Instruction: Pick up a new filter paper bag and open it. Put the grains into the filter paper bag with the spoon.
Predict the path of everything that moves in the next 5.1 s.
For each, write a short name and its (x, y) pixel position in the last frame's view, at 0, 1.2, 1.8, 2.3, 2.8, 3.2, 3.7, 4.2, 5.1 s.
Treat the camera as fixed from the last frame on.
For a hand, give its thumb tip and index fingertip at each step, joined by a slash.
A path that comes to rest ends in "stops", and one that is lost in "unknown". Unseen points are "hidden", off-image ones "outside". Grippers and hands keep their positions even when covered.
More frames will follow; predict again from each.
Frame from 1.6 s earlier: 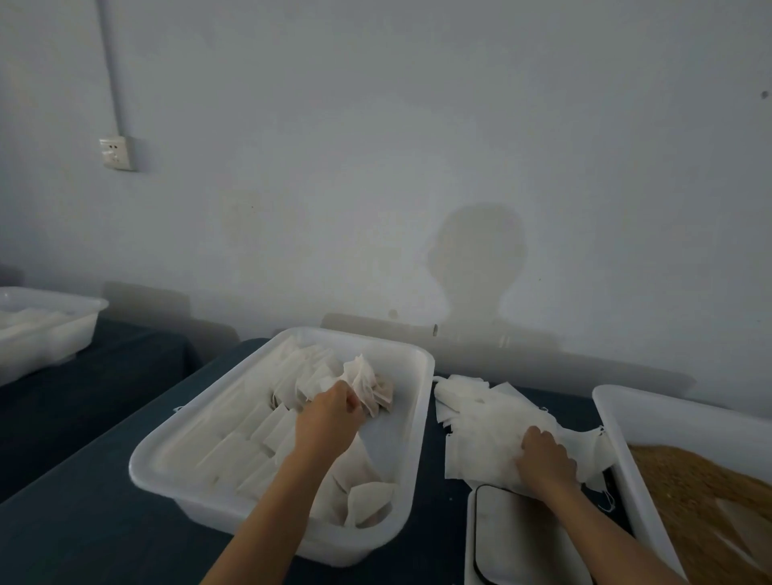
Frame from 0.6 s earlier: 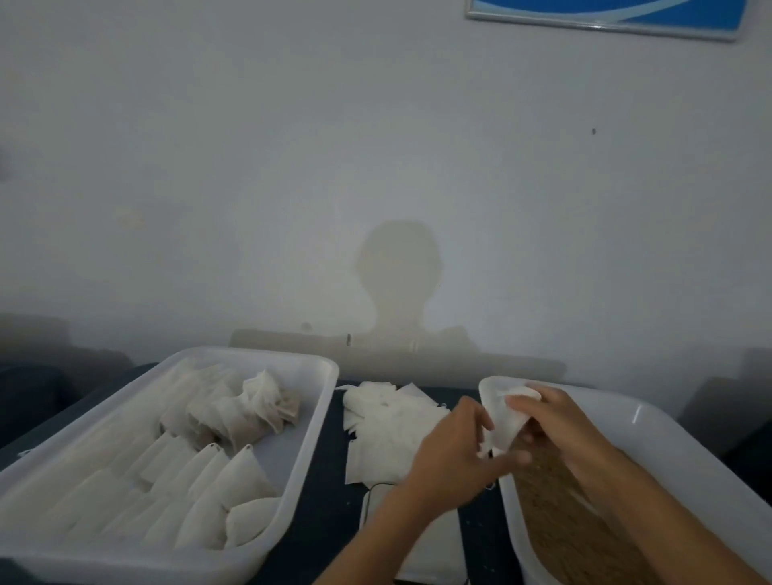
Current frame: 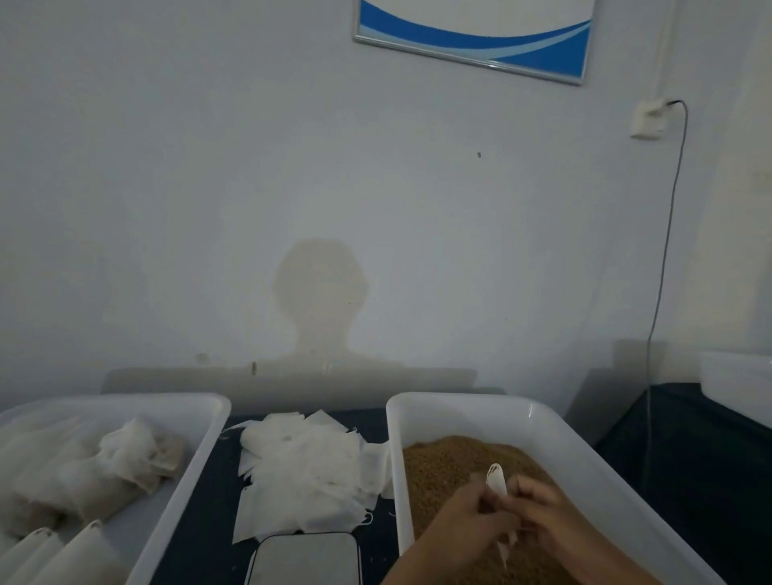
white filter paper bag: (498, 501) (503, 521) (489, 555) (482, 506) (481, 508) (471, 502) (457, 519) (474, 513) (464, 533)
clear plastic scoop: (498, 503) (498, 503) (498, 503) (526, 515) (497, 482) (454, 471) (525, 477) (542, 513) (527, 484)
left hand: (514, 519)/(505, 510) (480, 502)/(498, 513) (479, 497)/(475, 527) (470, 507)/(476, 518) (461, 511)/(469, 500) (457, 503)/(461, 485) (453, 493)/(458, 484) (469, 505)/(475, 482) (468, 501)/(468, 482)
right hand: (493, 503)/(500, 512) (508, 520)/(501, 508) (514, 488)/(517, 498) (542, 521)/(546, 517) (497, 475)/(511, 482) (473, 463)/(487, 477) (567, 489)/(567, 495) (578, 510)/(575, 508) (569, 462)/(555, 466)

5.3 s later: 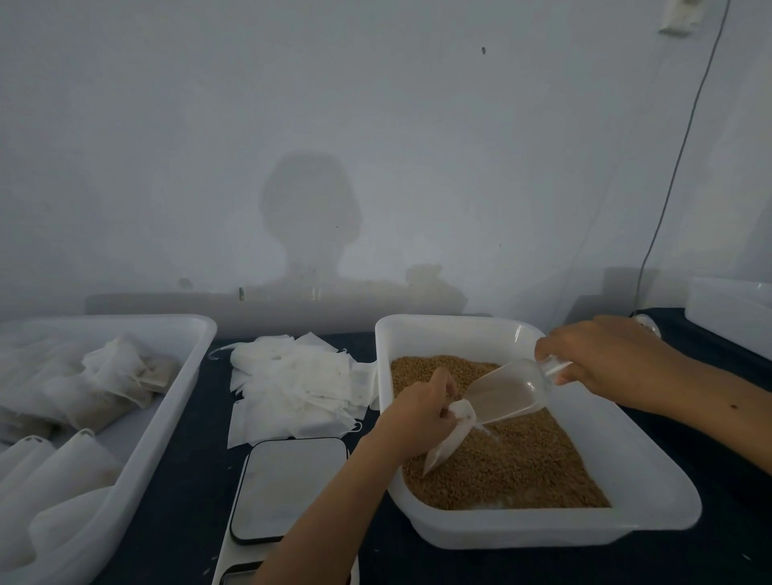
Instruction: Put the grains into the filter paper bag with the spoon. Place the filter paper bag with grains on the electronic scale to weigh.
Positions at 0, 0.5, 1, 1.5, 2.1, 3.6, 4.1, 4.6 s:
white filter paper bag: (450, 437) (440, 430) (397, 378) (305, 433) (302, 451) (300, 457) (300, 453) (211, 415)
clear plastic scoop: (511, 391) (527, 433) (502, 427) stops
left hand: (449, 409)/(452, 393) (426, 386)/(433, 393) (368, 335)/(375, 336) (314, 371)/(317, 375) (278, 453)/(274, 464) (228, 448)/(228, 451) (307, 438)/(283, 412) (224, 373)/(202, 375)
right hand: (557, 361)/(542, 371) (554, 433)/(567, 438) (523, 434)/(526, 412) (294, 439)/(311, 405) (318, 436)/(317, 452) (349, 450)/(341, 428) (313, 433)/(319, 411) (217, 375)/(205, 367)

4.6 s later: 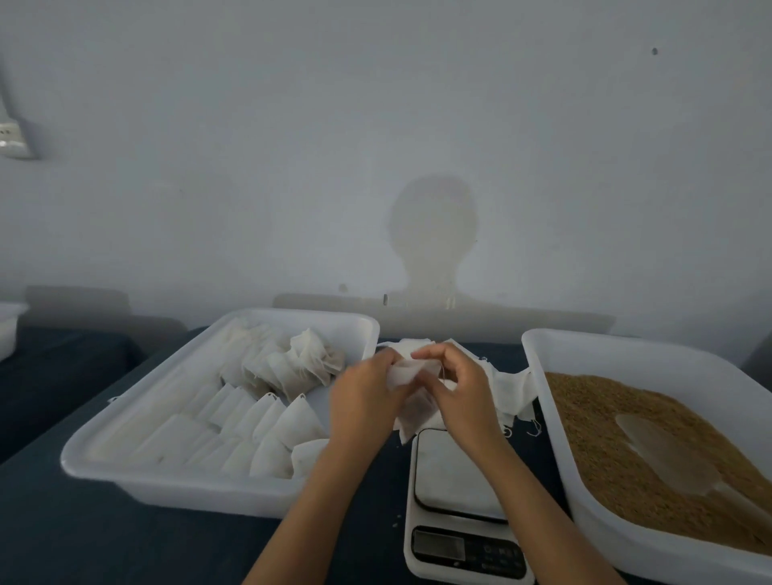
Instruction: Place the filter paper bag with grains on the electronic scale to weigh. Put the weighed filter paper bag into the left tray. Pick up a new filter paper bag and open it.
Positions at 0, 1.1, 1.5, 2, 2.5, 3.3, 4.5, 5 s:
white filter paper bag: (414, 396) (304, 432) (294, 441) (302, 422) stops
white filter paper bag: hidden hidden hidden (418, 410) (405, 409) (473, 328) (640, 471) (636, 446)
left hand: (417, 363)/(397, 363) (331, 437)/(303, 433) (324, 425)/(304, 389) (419, 357)/(419, 357) (393, 369)/(394, 372) (484, 317)/(492, 336) (648, 425)/(653, 447) (646, 421)/(642, 437)
right hand: (412, 364)/(408, 356) (321, 398)/(309, 395) (415, 328)/(404, 327) (436, 411)/(430, 402) (403, 426)/(412, 402) (487, 319)/(494, 327) (638, 411)/(648, 434) outside

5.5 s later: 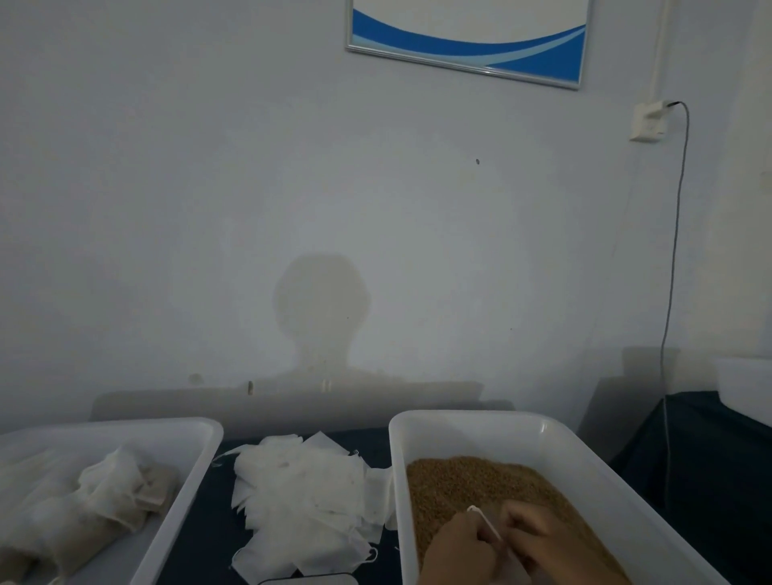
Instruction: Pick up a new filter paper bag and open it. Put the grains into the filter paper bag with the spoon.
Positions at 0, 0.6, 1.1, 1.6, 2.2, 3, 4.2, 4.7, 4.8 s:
clear plastic scoop: (536, 571) (536, 571) (536, 571) (532, 559) (528, 549) (543, 554) outside (567, 548) (561, 554)
white filter paper bag: (499, 549) (496, 578) (495, 561) (494, 563) (491, 539) (458, 492) (456, 491) (483, 544) (484, 554)
left hand: (478, 525)/(487, 524) (511, 549)/(511, 559) (498, 536)/(494, 541) (500, 542)/(505, 534) (497, 545)/(490, 559) (442, 498)/(456, 486) (441, 485)/(449, 482) (475, 521)/(473, 521) (475, 525)/(476, 534)
right hand: (495, 529)/(521, 544) (495, 529)/(514, 552) (491, 517)/(499, 546) (487, 530)/(480, 543) (540, 563)/(539, 538) (586, 565)/(586, 570) outside outside/(648, 578) outside/(637, 572)

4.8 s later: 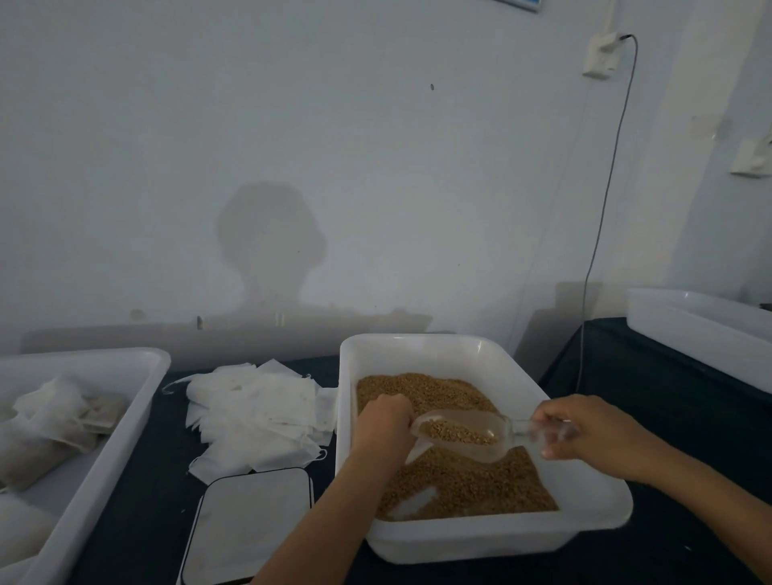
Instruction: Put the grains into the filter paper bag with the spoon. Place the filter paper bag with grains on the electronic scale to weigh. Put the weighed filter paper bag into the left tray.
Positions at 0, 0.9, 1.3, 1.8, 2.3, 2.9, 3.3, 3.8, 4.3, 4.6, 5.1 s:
clear plastic scoop: (476, 434) (472, 407) (491, 399) (488, 450) (458, 456) (469, 396) (448, 377) (463, 404) (442, 451) (430, 456) (430, 456)
white filter paper bag: (417, 444) (418, 438) (411, 442) (397, 413) (395, 413) (407, 429) (405, 434) (401, 424) (373, 414) (282, 429) (230, 477)
left hand: (410, 422)/(411, 429) (414, 411)/(412, 421) (397, 405)/(399, 415) (384, 382)/(388, 399) (391, 385)/(389, 400) (405, 399)/(398, 415) (406, 399)/(403, 413) (380, 387)/(390, 393) (353, 384)/(371, 392) (271, 393)/(290, 399) (242, 427)/(250, 430)
right hand: (535, 457)/(532, 441) (526, 378)/(511, 361) (555, 396)/(550, 389) (538, 432)/(519, 418) (512, 466)/(498, 452) (520, 386)/(504, 367) (509, 333)/(487, 345) (505, 419)/(511, 414) (491, 452)/(485, 442) (464, 460)/(469, 456) (223, 493)/(238, 455)

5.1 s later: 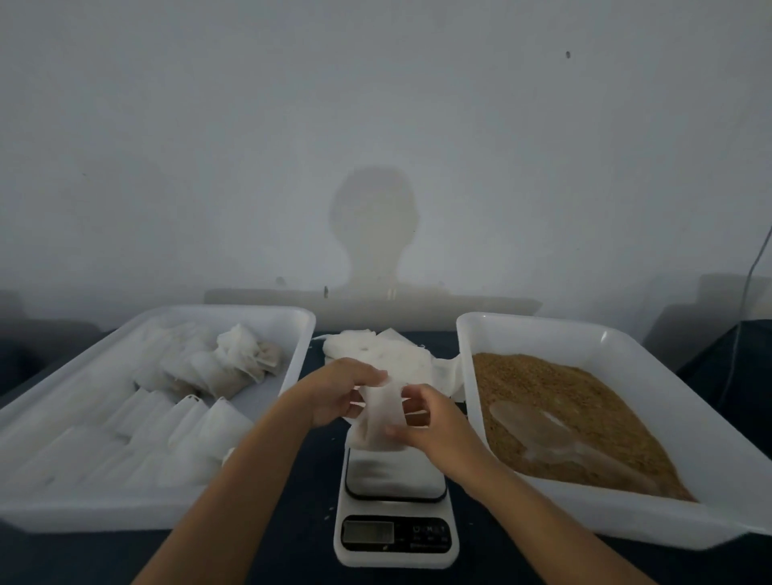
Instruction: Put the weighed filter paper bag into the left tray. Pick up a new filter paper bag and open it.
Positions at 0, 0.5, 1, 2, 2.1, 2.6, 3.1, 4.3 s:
white filter paper bag: (380, 416) (396, 424) (395, 430) (395, 430) (395, 433) (367, 386) (171, 335) (187, 352)
left hand: (388, 377)/(394, 381) (394, 420)/(384, 417) (382, 412)/(365, 396) (378, 399)/(361, 389) (394, 400)/(372, 388) (375, 366)/(364, 364) (171, 321)/(159, 320) (159, 323)/(159, 313)
right hand: (381, 426)/(387, 399) (406, 415)/(408, 433) (424, 417)/(419, 383) (424, 402)/(419, 385) (415, 400)/(416, 386) (377, 351)/(378, 345) (217, 357)/(206, 334) (224, 337)/(211, 335)

